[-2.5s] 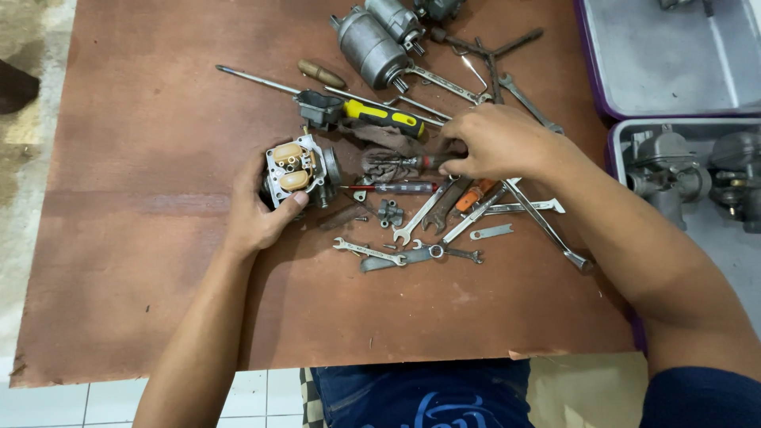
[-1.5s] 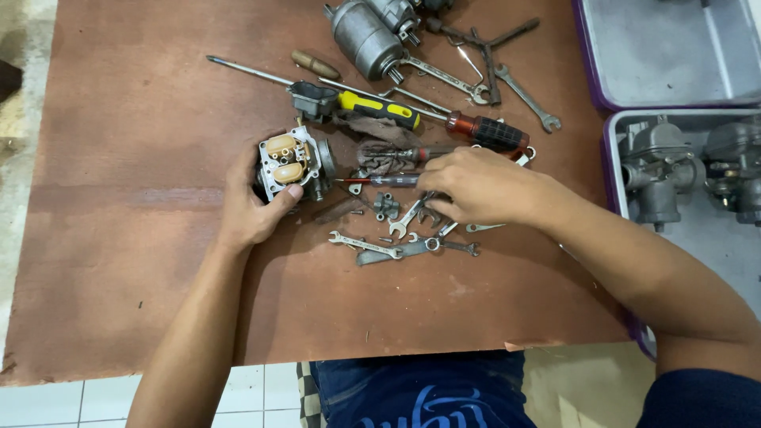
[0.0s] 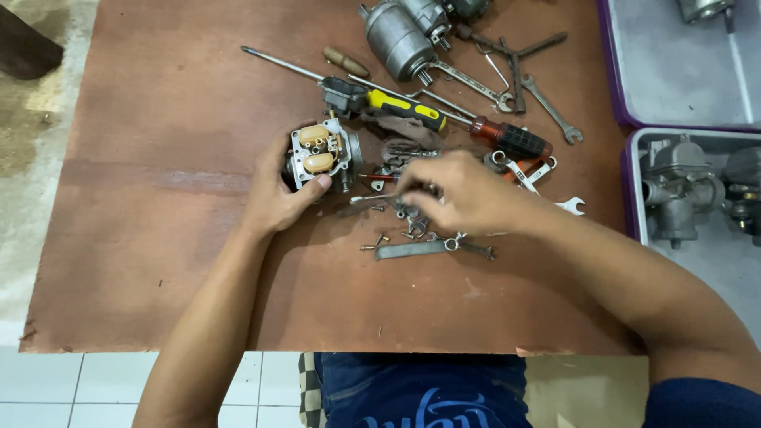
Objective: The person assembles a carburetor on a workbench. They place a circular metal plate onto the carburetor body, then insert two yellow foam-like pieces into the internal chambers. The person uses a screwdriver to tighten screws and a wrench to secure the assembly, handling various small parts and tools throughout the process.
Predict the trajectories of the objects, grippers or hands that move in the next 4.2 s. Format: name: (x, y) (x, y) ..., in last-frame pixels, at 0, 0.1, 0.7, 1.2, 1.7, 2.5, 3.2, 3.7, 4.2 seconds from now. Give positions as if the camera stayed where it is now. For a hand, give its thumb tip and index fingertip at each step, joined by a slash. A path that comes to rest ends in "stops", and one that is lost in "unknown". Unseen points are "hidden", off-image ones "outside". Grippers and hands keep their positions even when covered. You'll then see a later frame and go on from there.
small silver open-end wrench: (380, 196) (382, 175) (348, 124) (340, 123) (336, 121) (336, 127) (336, 132) (343, 129) (345, 139)
left hand: (333, 184)/(314, 123) (331, 184)/(314, 126) (325, 184)/(314, 128) (326, 185)/(316, 130) (325, 185)/(316, 132) (323, 188)/(310, 131) (326, 187)/(322, 139) stops
right hand: (407, 198)/(402, 196) (414, 173)/(406, 168) (366, 121)/(353, 120) (357, 123)/(339, 125) (349, 115)/(335, 118) (292, 115)/(321, 114) (338, 119)/(351, 117) (349, 176)/(350, 110) (345, 182)/(360, 127)

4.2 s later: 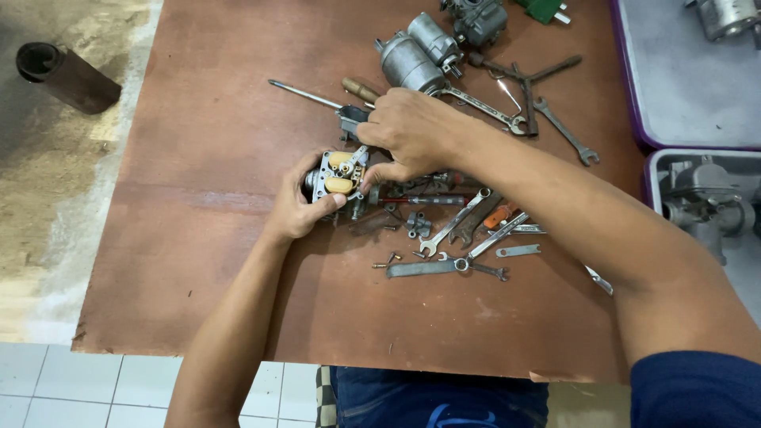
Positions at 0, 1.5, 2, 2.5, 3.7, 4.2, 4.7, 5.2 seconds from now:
small silver open-end wrench: (360, 153) (367, 164) (368, 162) (404, 139) (404, 161) (411, 158) stops
left hand: (348, 203)/(341, 155) (347, 204)/(338, 157) (345, 202)/(336, 157) (346, 208)/(336, 153) (341, 218)/(335, 160) stops
right hand: (360, 194)/(376, 142) (364, 186)/(396, 165) (362, 187)/(393, 163) (419, 148)/(426, 134) (418, 164)/(422, 152) (408, 255)/(407, 243) (398, 248)/(406, 243) (397, 253)/(400, 245)

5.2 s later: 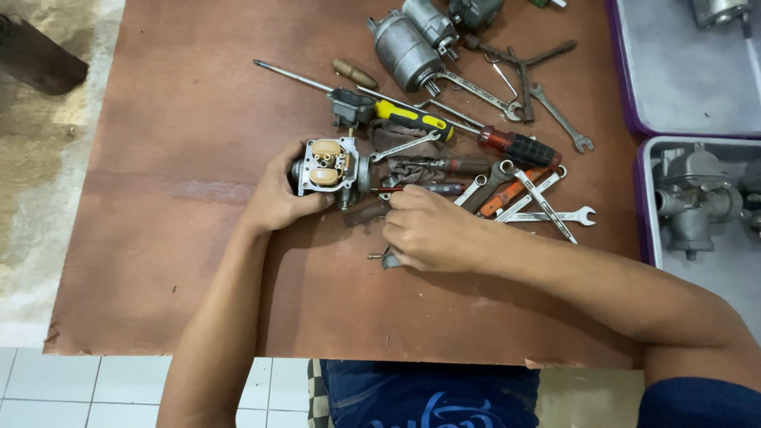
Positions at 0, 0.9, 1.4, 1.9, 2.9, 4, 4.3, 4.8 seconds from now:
slim screwdriver with clear red handle: (423, 188) (423, 188) (423, 188) (423, 188) (423, 188) (423, 188) (394, 188) (418, 159)
right hand: (393, 244)/(396, 236) (331, 161)/(330, 164) (332, 156)/(330, 165) (327, 164)/(341, 153) (335, 154)/(349, 149) (378, 157)/(394, 156) (411, 187)/(414, 183) (421, 169)/(421, 152)

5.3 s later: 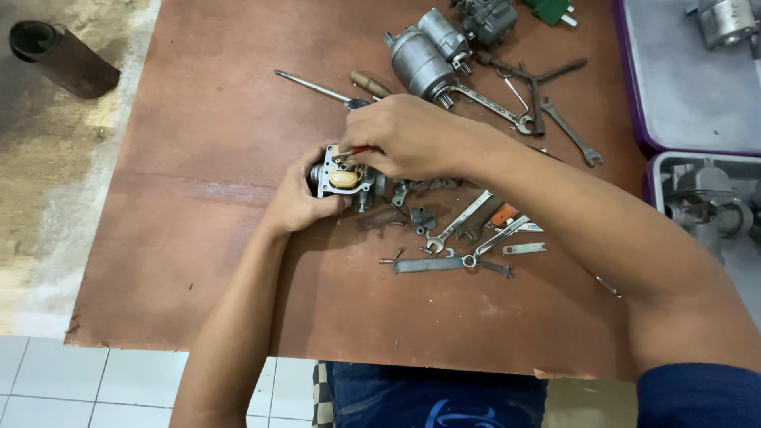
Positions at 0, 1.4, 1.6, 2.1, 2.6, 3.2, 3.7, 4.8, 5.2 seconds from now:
slim screwdriver with clear red handle: (369, 149) (413, 140) (409, 138) (415, 133) (416, 134) (418, 134) (408, 141) (428, 139) (428, 155)
left hand: (351, 207)/(345, 150) (354, 208)/(346, 151) (357, 200)/(342, 152) (370, 195)/(345, 154) (371, 193)/(345, 154) (370, 192)/(344, 159) (370, 194)/(344, 156) (370, 190)/(345, 156) (372, 188)/(347, 152)
right hand: (350, 157)/(354, 155) (373, 154)/(374, 149) (377, 153)/(382, 143) (380, 148)/(379, 144) (375, 148)/(380, 144) (376, 145)/(384, 142) (387, 148)/(389, 144) (383, 146)/(392, 146) (388, 147)/(390, 152)

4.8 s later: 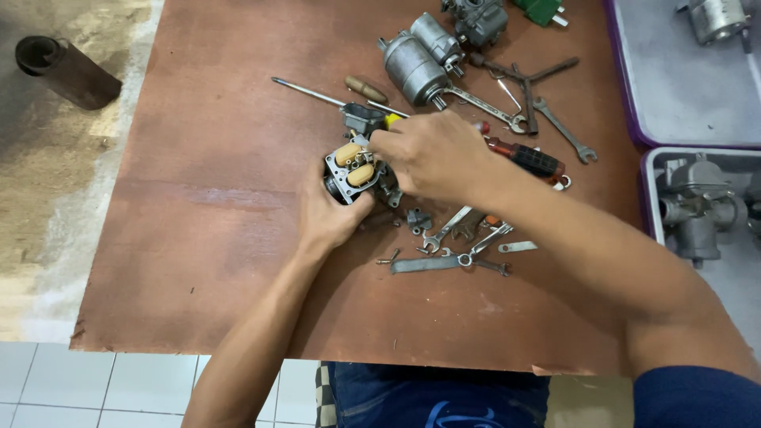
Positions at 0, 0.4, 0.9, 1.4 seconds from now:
slim screwdriver with clear red handle: (422, 143) (422, 158) (419, 151) (421, 146)

